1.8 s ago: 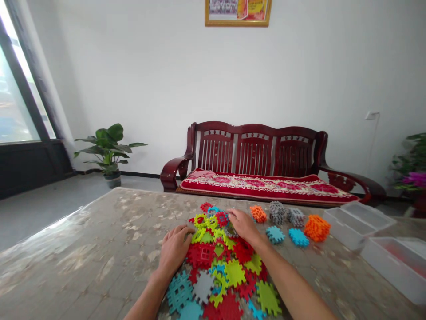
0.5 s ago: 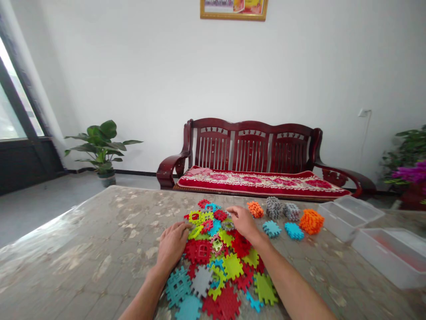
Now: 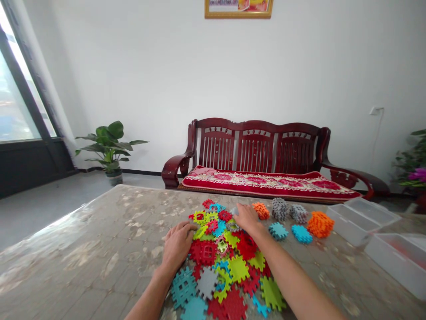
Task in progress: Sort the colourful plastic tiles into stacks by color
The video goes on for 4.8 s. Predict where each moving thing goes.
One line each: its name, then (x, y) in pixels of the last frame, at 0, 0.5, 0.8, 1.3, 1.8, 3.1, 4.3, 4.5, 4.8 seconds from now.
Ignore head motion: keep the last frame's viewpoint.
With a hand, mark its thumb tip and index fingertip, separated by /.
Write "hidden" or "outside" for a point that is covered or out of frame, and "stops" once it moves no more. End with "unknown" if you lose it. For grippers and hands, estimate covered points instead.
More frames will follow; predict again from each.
small gray solid tile: (234, 212) (237, 206) (286, 194) (298, 207) stops
small gray solid tile: hidden hidden (245, 220) (245, 220) (245, 220) (240, 216) (241, 216) (241, 216) (247, 207)
right hand: (237, 216)/(237, 209) (240, 213)/(238, 202) (287, 198)/(290, 190) (302, 206)/(306, 202) (256, 216)/(251, 213) (246, 222)/(243, 215) (244, 220)/(240, 212) (246, 220)/(241, 212) (252, 213)/(247, 200)

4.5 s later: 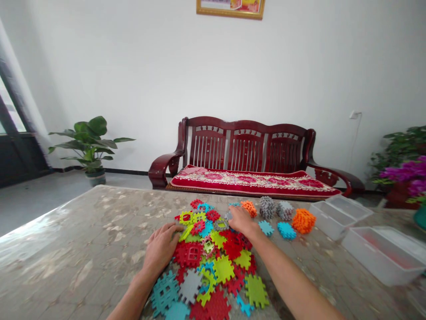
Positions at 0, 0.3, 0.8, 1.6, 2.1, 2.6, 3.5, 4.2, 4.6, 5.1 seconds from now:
small gray solid tile: (229, 216) (235, 207) (285, 200) (286, 204) stops
gray lattice tile: hidden hidden hidden hidden hidden hidden (222, 216) (222, 216) (220, 215) (248, 200)
left hand: (176, 234)/(183, 231) (176, 234)/(183, 230) (176, 233)/(183, 230) (176, 237)/(185, 231) (183, 215)/(190, 212) unknown
right hand: (234, 220)/(229, 212) (239, 213)/(236, 199) (288, 202)/(289, 193) (254, 240)/(248, 236) (253, 243)/(246, 243) (253, 244)/(245, 244) (253, 243)/(245, 245) (249, 236)/(240, 233) (219, 219)/(222, 213) (245, 206)/(247, 194)

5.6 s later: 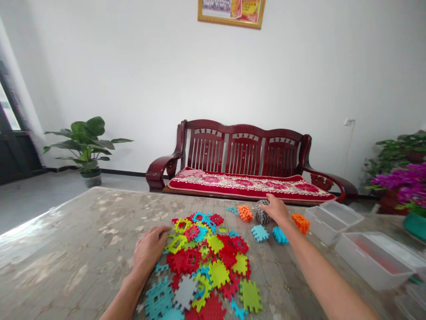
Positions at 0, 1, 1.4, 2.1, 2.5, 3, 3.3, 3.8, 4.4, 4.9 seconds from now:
gray frame tile: (222, 230) (222, 232) (222, 229) (227, 223) (227, 222) (258, 198) (265, 198) (265, 199) stops
right hand: (261, 204)/(266, 195) (230, 235)/(220, 230) (228, 228)/(222, 226) (231, 222)/(226, 215) (230, 232)/(223, 219) (255, 203)/(257, 197) (263, 199)/(270, 199) (254, 207)/(252, 204) (219, 235)/(218, 235) (223, 225)/(220, 227)

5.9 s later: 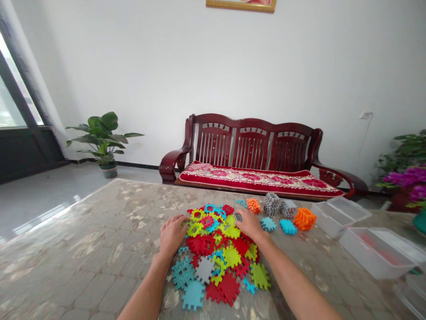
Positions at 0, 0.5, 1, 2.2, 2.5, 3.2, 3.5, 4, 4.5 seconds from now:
small gray solid tile: (238, 217) (238, 212) (234, 219) (291, 197) (288, 201) stops
small gray solid tile: hidden hidden hidden hidden hidden hidden hidden (227, 219) (239, 223)
right hand: (238, 222)/(235, 212) (241, 215)/(236, 209) (238, 217)/(238, 210) (292, 200)/(296, 195) (289, 199)/(293, 194) (235, 229)/(226, 230) (231, 230)/(228, 227) (230, 228)/(226, 222) (249, 224)/(241, 217)

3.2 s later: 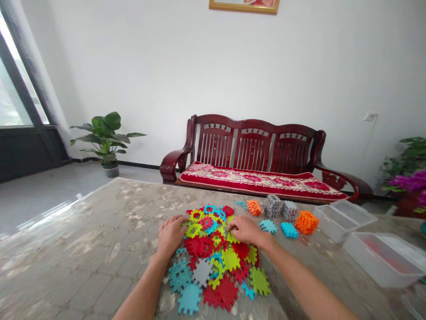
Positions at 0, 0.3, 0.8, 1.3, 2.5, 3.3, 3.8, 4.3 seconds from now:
small gray solid tile: hidden hidden (226, 221) (238, 225) (238, 232) (237, 231) (270, 201) (290, 202)
right hand: (235, 231)/(225, 232) (230, 232)/(228, 228) (229, 230)/(225, 223) (249, 226)/(240, 219) (241, 240)/(235, 226) (244, 238)/(234, 225) (269, 210)/(270, 198) (290, 204)/(295, 197)

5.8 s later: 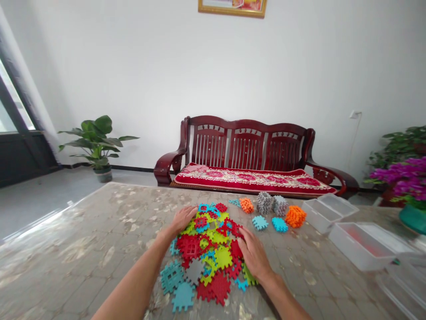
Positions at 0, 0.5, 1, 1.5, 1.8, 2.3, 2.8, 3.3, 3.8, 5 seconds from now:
heap of mixed colourful tiles: (208, 252) (213, 248) (214, 250) (210, 251) (210, 252) (212, 246) (210, 243) stops
left hand: (195, 210)/(199, 210) (223, 202)/(225, 200) (235, 212)/(237, 211) (192, 319)/(208, 273) (194, 297)/(208, 262) (208, 297)/(221, 260) (217, 263)/(222, 240) (159, 224)/(159, 219) (161, 225)/(162, 220) (161, 226)/(164, 221)
right hand: (240, 239)/(238, 229) (250, 233)/(243, 232) (250, 232)/(242, 233) (242, 237)/(239, 227) (237, 243)/(233, 232) (236, 234)/(232, 224) (242, 230)/(237, 235) (238, 228)/(238, 223) (247, 227)/(240, 227) (247, 232)/(238, 225)

